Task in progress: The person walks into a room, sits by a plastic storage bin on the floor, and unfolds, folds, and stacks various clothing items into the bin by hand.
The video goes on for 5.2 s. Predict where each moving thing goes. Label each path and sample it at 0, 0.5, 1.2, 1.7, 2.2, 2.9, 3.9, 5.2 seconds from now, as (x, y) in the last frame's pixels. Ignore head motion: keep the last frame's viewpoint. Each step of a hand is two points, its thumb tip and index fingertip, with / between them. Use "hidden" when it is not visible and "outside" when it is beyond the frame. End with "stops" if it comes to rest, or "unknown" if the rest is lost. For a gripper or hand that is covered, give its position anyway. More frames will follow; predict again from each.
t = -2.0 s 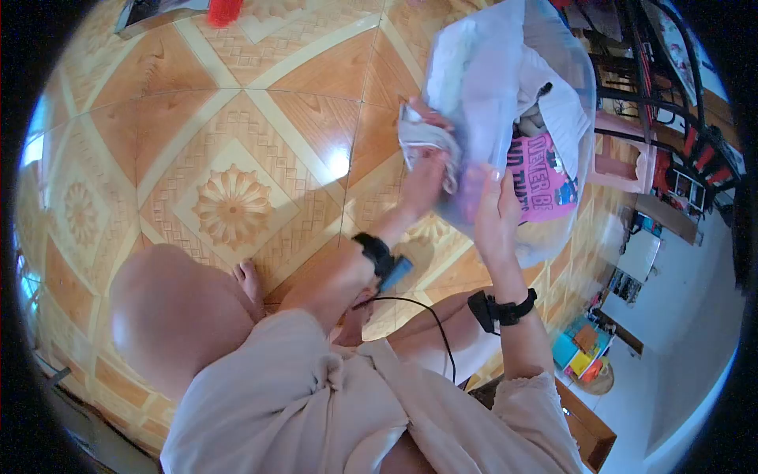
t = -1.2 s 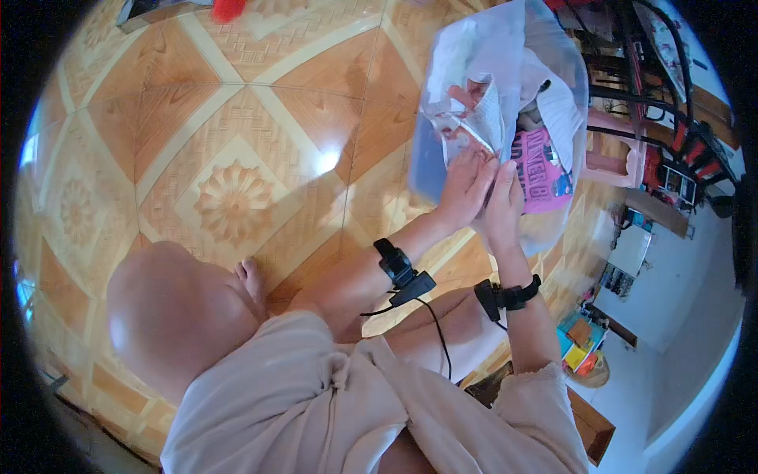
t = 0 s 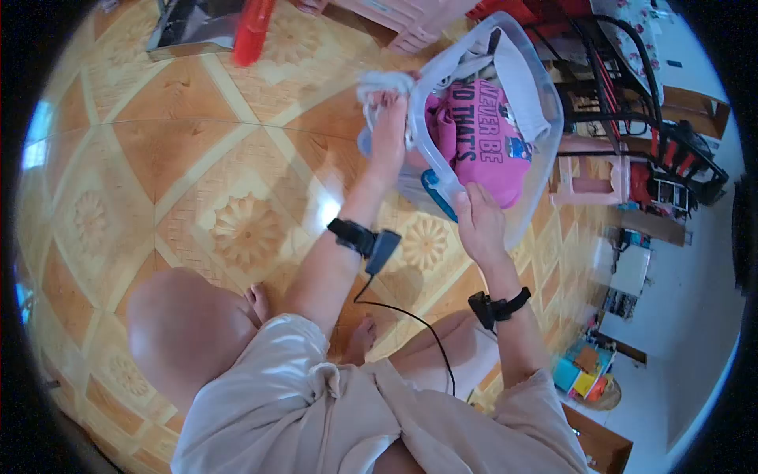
clear plastic storage bin: (471, 130) (495, 137) (511, 172) (531, 170) (500, 156) (496, 162) (510, 163) (544, 195)
white and brown patterned rag: (384, 95) (376, 142) (367, 94) (375, 115) (382, 135) (411, 165) (470, 194) (504, 210)
left hand: (398, 96)/(409, 95) (386, 141)/(386, 124) (382, 99)/(399, 111) (410, 219)/(418, 223) (396, 134)/(410, 141) (426, 156)/(436, 154) (507, 232)/(506, 226) (466, 173)/(471, 166)
right hand: (462, 194)/(466, 193) (437, 165)/(440, 163) (413, 221)/(419, 227) (454, 117)/(442, 136) (544, 215)/(534, 213) (528, 219)/(520, 223) (530, 218)/(522, 223) (493, 223)/(514, 204)

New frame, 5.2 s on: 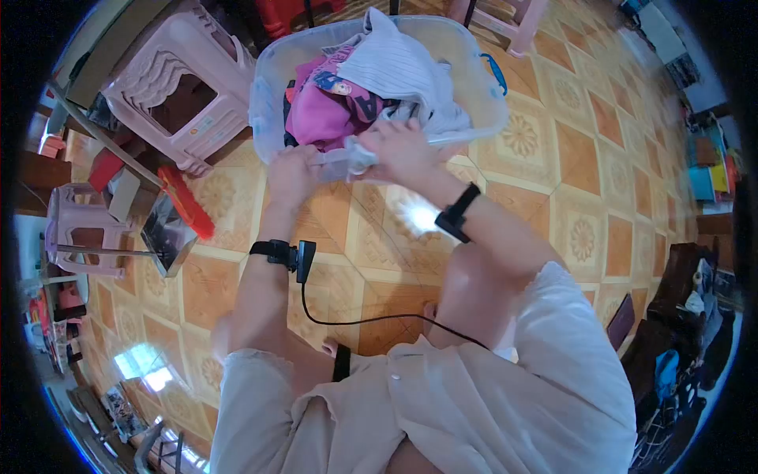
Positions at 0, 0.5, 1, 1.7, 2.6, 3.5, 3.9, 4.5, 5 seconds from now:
clear plastic storage bin: (379, 97) (366, 103) (341, 143) (345, 143) (331, 182) (338, 172) (346, 171) stops
white and brown patterned rag: (360, 155) (472, 144) (498, 165) (453, 99) (445, 87) (461, 101) (437, 95) (471, 144) (421, 74)
left hand: (315, 167)/(313, 159) (314, 177)/(312, 172) (304, 235)/(300, 209) (382, 216)/(371, 208) (395, 258)/(387, 252) (395, 255)/(388, 250) (395, 251)/(387, 249) (393, 252)/(385, 249) (353, 273)/(353, 244)
right hand: (367, 173)/(360, 141) (479, 148)/(474, 126) (508, 167)/(501, 140) (449, 87)/(462, 73) (430, 71)/(432, 56) (467, 89)/(477, 84) (438, 87)/(435, 62) (478, 132)/(479, 111) (426, 93)/(426, 64)

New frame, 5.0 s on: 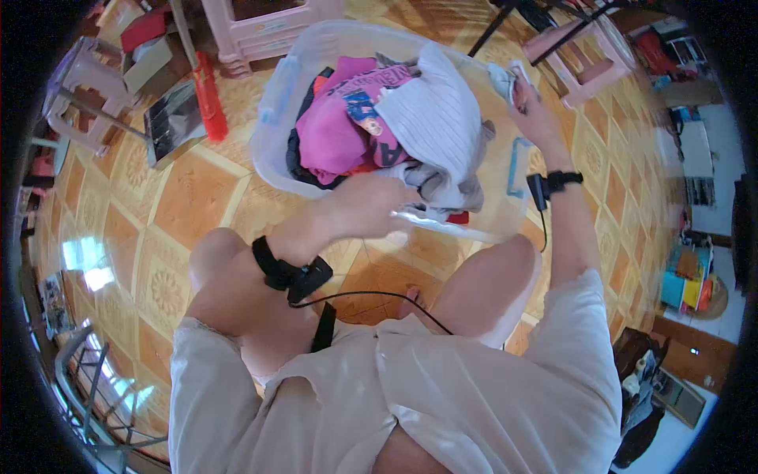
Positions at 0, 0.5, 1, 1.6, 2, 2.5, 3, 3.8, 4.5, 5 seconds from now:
pink printed sweatshirt: (349, 118) (343, 119) (598, 33) (644, 249) (626, 289) (590, 280) (540, 202) stops
light grey ribbed sweater: (438, 124) (438, 124) (438, 124) (438, 124) (438, 124) (438, 124) (438, 124) (651, 154) (555, 247) (555, 247)
left hand: (406, 228)/(413, 201) (293, 82)/(291, 74) (283, 78)/(284, 71) (301, 95)/(302, 87) (326, 106)/(330, 96) (342, 117)/(344, 107) (354, 124)/(355, 108) (341, 124)/(343, 108) (343, 130)/(344, 115) (341, 157)/(339, 145)
right hand: (512, 104)/(523, 81) (351, 123)/(356, 73) (691, 85)/(678, 71) (689, 258)/(680, 243) (682, 299)/(677, 298) (626, 285)/(622, 280) (532, 184)/(537, 152) (697, 203)/(707, 200) (583, 222)/(590, 219) (410, 148)/(405, 125)

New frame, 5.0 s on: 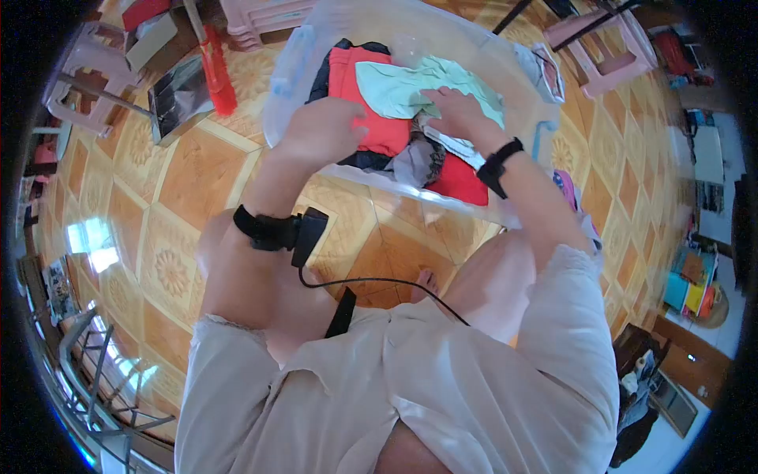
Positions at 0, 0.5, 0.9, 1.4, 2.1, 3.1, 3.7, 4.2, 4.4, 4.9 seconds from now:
mint green shirt: (426, 88) (429, 98) (384, 91) (384, 91) (384, 91) (384, 91) (408, 91) (433, 104) stops
small clear plastic cup: (410, 52) (410, 52) (410, 52) (381, 34) (238, 32) hidden hidden hidden hidden hidden
left hand: (361, 131)/(358, 118) (350, 136)/(349, 122) (358, 143)/(356, 131) (339, 115)/(332, 88) (250, 53)/(212, 35) (244, 68)/(222, 38) (274, 75)/(263, 43) (317, 91)/(312, 60) (322, 94)/(317, 66) (322, 104)/(320, 78)
right hand: (431, 125)/(426, 101) (439, 136)/(439, 128) (406, 49)/(424, 60) (375, 62)/(397, 23) (255, 49)/(272, 15) unknown

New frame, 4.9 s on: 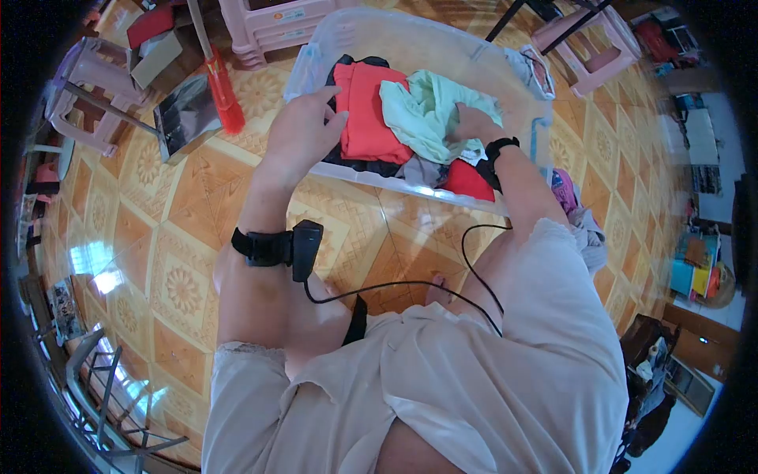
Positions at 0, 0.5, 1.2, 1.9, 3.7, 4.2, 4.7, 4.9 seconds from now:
mint green shirt: (434, 113) (448, 109) (448, 109) (438, 111) (132, 55) (113, 78) (95, 104) (96, 141)
left hand: (343, 115)/(339, 90) (359, 119)/(353, 99) (350, 126)/(348, 107) (363, 133)/(360, 114) (106, 87)/(105, 80) unknown
right hand: (452, 136)/(457, 101) (402, 154)/(407, 134) (470, 148)/(474, 111) (458, 118)/(478, 97) outside unknown

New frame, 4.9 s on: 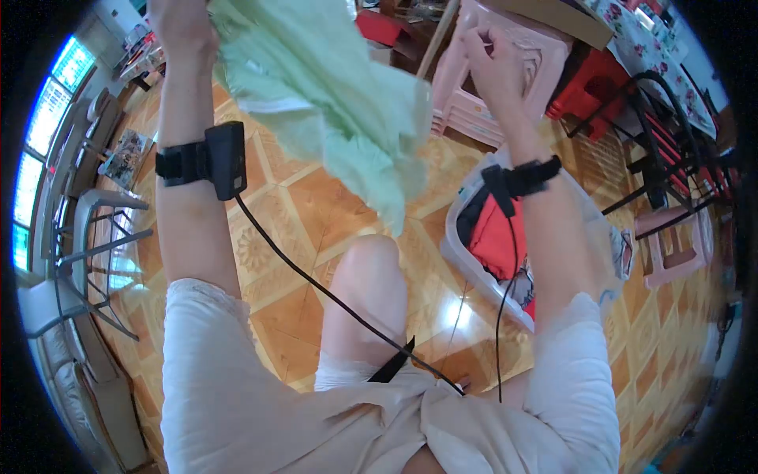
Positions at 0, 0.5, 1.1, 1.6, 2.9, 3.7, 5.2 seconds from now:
mint green shirt: (332, 95) (316, 99) (413, 102) (417, 117) (427, 125) (402, 129) (603, 400)
left hand: outside (143, 18)/(144, 6) (310, 78)/(301, 72) (306, 91)/(296, 78) (316, 96)/(324, 82) (265, 86)/(283, 69) (519, 253)/(521, 248)
right hand: (441, 48)/(446, 47) (449, 32)/(445, 33) outside (569, 3)/outside (555, 85)/(551, 75) (543, 105)/(536, 113) (590, 416)/(594, 418)

